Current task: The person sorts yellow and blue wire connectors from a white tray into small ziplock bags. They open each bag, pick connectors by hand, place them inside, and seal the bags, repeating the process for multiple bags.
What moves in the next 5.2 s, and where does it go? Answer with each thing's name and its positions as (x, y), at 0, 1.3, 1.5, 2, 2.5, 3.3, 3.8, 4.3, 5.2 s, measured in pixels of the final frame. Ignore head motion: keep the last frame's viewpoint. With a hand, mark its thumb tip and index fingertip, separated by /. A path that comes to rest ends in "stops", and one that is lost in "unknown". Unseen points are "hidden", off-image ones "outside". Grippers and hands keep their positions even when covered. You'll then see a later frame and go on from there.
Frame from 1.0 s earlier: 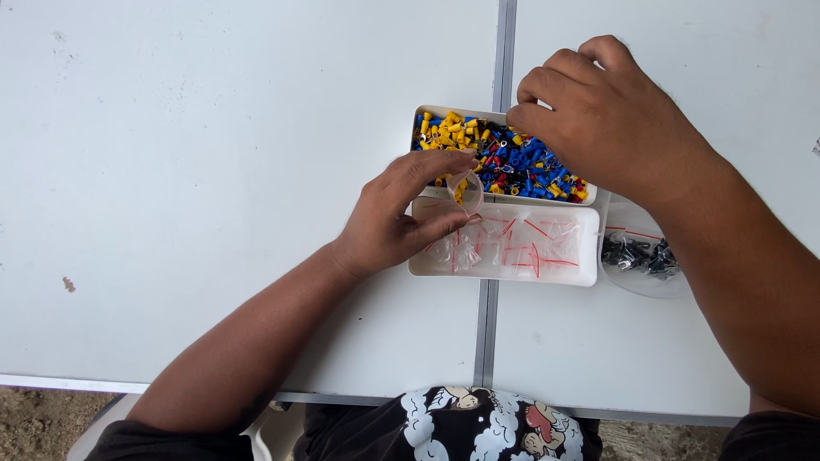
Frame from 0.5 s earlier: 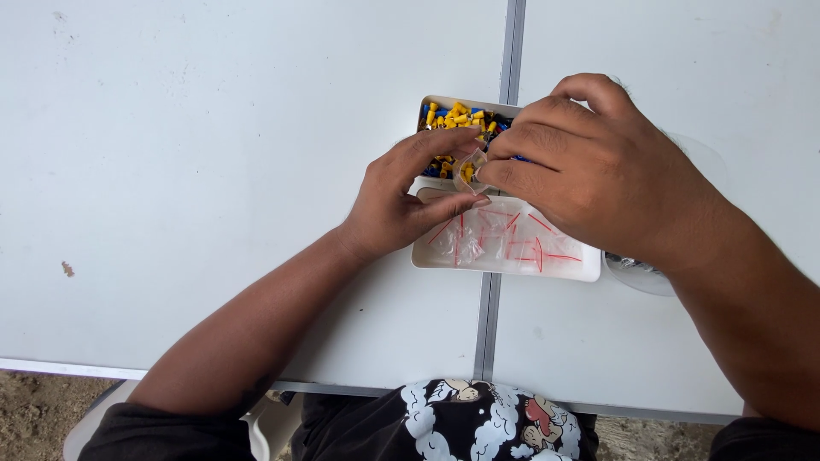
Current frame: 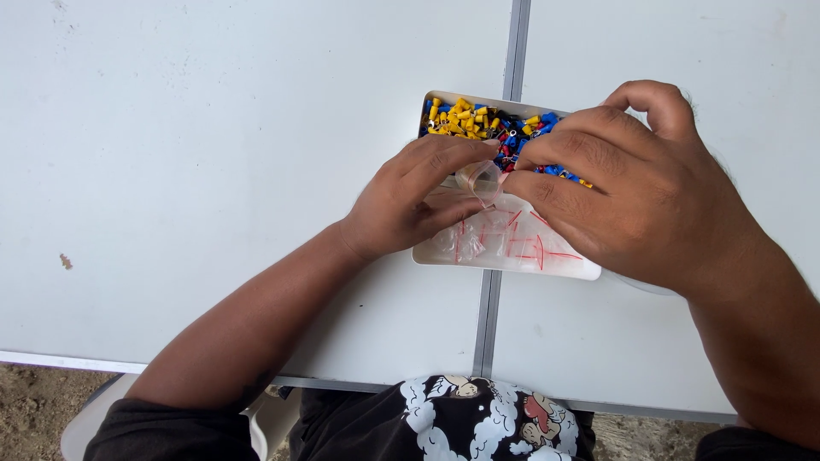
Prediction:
small ziplock bag of yellow connectors: (478, 181) (474, 174) (475, 174) (472, 172) (475, 180) (480, 171) (477, 161) (482, 166) (476, 159)
yellow wire connector: hidden hidden hidden hidden hidden (528, 129) (531, 126) (521, 136) (499, 124)
left hand: (484, 204)/(489, 153) (481, 194)/(482, 148) (481, 198)/(482, 148) (479, 201)/(481, 143) (481, 207)/(487, 153) (483, 199)/(485, 157) (471, 188)/(470, 177) (444, 166)/(469, 180) (454, 152)/(464, 155)
right hand: (535, 154)/(517, 186) (575, 160)/(581, 154) (565, 150)/(567, 138) (521, 130)/(527, 129) (524, 132)/(525, 132) (533, 127)/(537, 124) (534, 127)/(540, 129) (518, 140)/(522, 140) (508, 129)/(504, 118)

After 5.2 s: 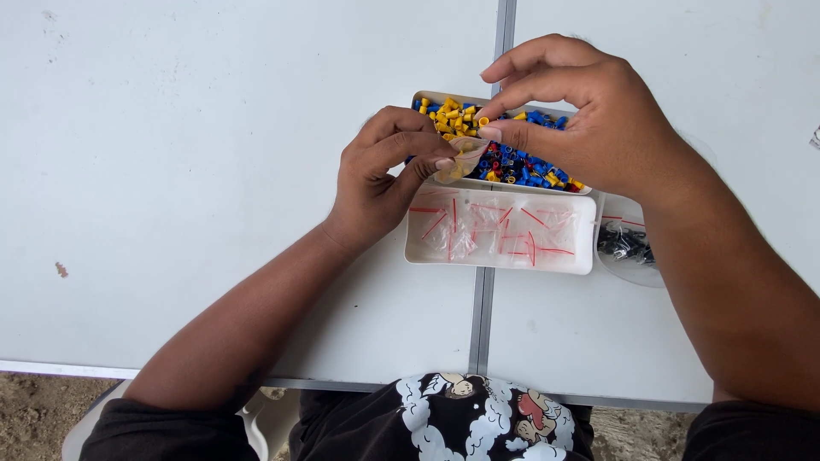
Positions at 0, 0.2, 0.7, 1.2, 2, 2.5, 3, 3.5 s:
left hand: (440, 151)/(449, 154) (435, 152)/(446, 158) (437, 157)/(447, 157) (457, 176)/(446, 119) (438, 152)/(445, 145) (439, 149)/(442, 146) (438, 146)/(437, 144) (439, 138)/(443, 134)
right hand: (492, 126)/(487, 116) (479, 130)/(474, 119) (489, 155)/(483, 130) (484, 155)/(487, 152) (488, 147)/(491, 147) (738, 173)/(748, 132) (705, 231)/(701, 196) (708, 205)/(739, 167)

